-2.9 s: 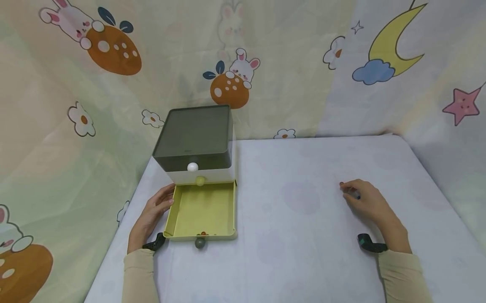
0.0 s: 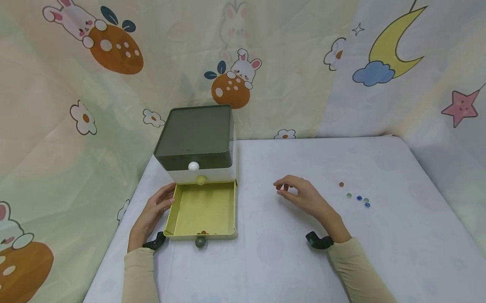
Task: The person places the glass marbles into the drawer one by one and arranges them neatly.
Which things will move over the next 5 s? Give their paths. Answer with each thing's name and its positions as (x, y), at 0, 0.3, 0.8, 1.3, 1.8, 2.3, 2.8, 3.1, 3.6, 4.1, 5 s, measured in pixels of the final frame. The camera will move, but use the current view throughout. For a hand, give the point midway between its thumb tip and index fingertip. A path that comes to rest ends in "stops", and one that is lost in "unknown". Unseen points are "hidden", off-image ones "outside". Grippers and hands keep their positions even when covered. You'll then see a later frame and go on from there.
red glass marble: (278, 187) (266, 188) (245, 195) (225, 198) (213, 200) (212, 204) (214, 205) hidden hidden hidden (200, 233)
right hand: (279, 191) (266, 192) (245, 200) (224, 203) (213, 204) (211, 208) (215, 210) (219, 210) (220, 207) (218, 209) (222, 208)

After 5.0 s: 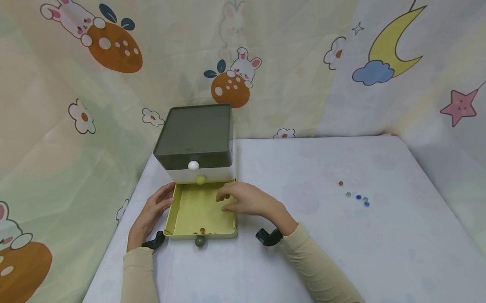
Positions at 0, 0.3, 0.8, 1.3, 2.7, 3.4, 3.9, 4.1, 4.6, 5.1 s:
right hand: (222, 208) (236, 202) (257, 195) (284, 190) (339, 184) (341, 190) (344, 182) (345, 185) (350, 185) (350, 185)

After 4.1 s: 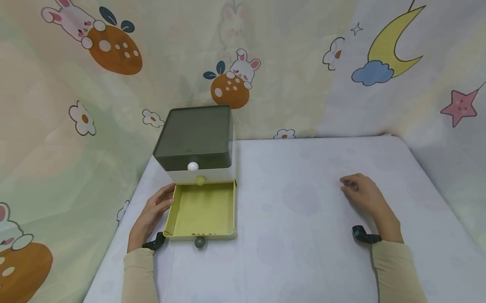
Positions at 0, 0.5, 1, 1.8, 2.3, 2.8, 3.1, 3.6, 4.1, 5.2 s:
red glass marble: hidden hidden hidden (337, 173) (313, 177) (291, 183) (276, 186) (254, 188) (233, 194) (214, 198)
right hand: (345, 185) (350, 186) (350, 185) (342, 174) (317, 179) (294, 184) (278, 186) (256, 190) (234, 196) (215, 200)

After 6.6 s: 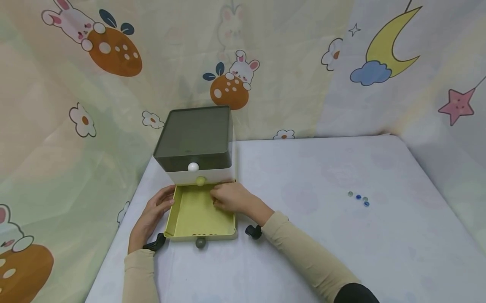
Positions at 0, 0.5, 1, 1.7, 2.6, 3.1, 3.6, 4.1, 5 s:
right hand: (217, 205) (219, 206) (218, 206) (214, 208) (249, 194) (275, 192) (300, 187) (330, 188) (367, 192)

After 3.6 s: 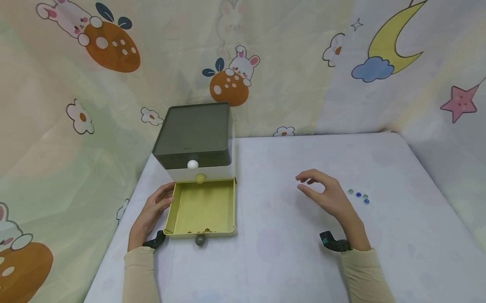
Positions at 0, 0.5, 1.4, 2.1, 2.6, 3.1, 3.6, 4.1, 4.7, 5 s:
blue glass marble: (367, 201) (367, 201) (367, 201) (367, 201) (367, 200) (368, 196) (359, 187) (328, 185) (300, 183) (282, 181)
right hand: (300, 185) (331, 186) (368, 190) (371, 202) (371, 205) (374, 198) (363, 190) (330, 187) (301, 185) (283, 183)

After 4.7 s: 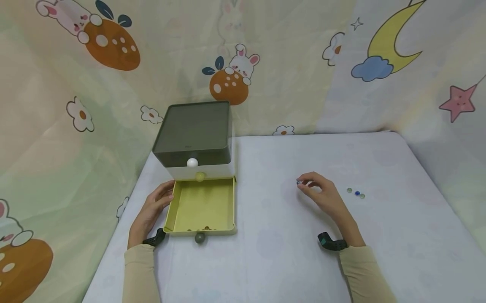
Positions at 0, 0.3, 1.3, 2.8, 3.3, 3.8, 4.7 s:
blue glass marble: (299, 182) (281, 180) (237, 184) (212, 196) (212, 198) (212, 201) (212, 208)
right hand: (300, 184) (283, 182) (238, 188) (212, 198) (213, 200) (217, 200) (213, 199)

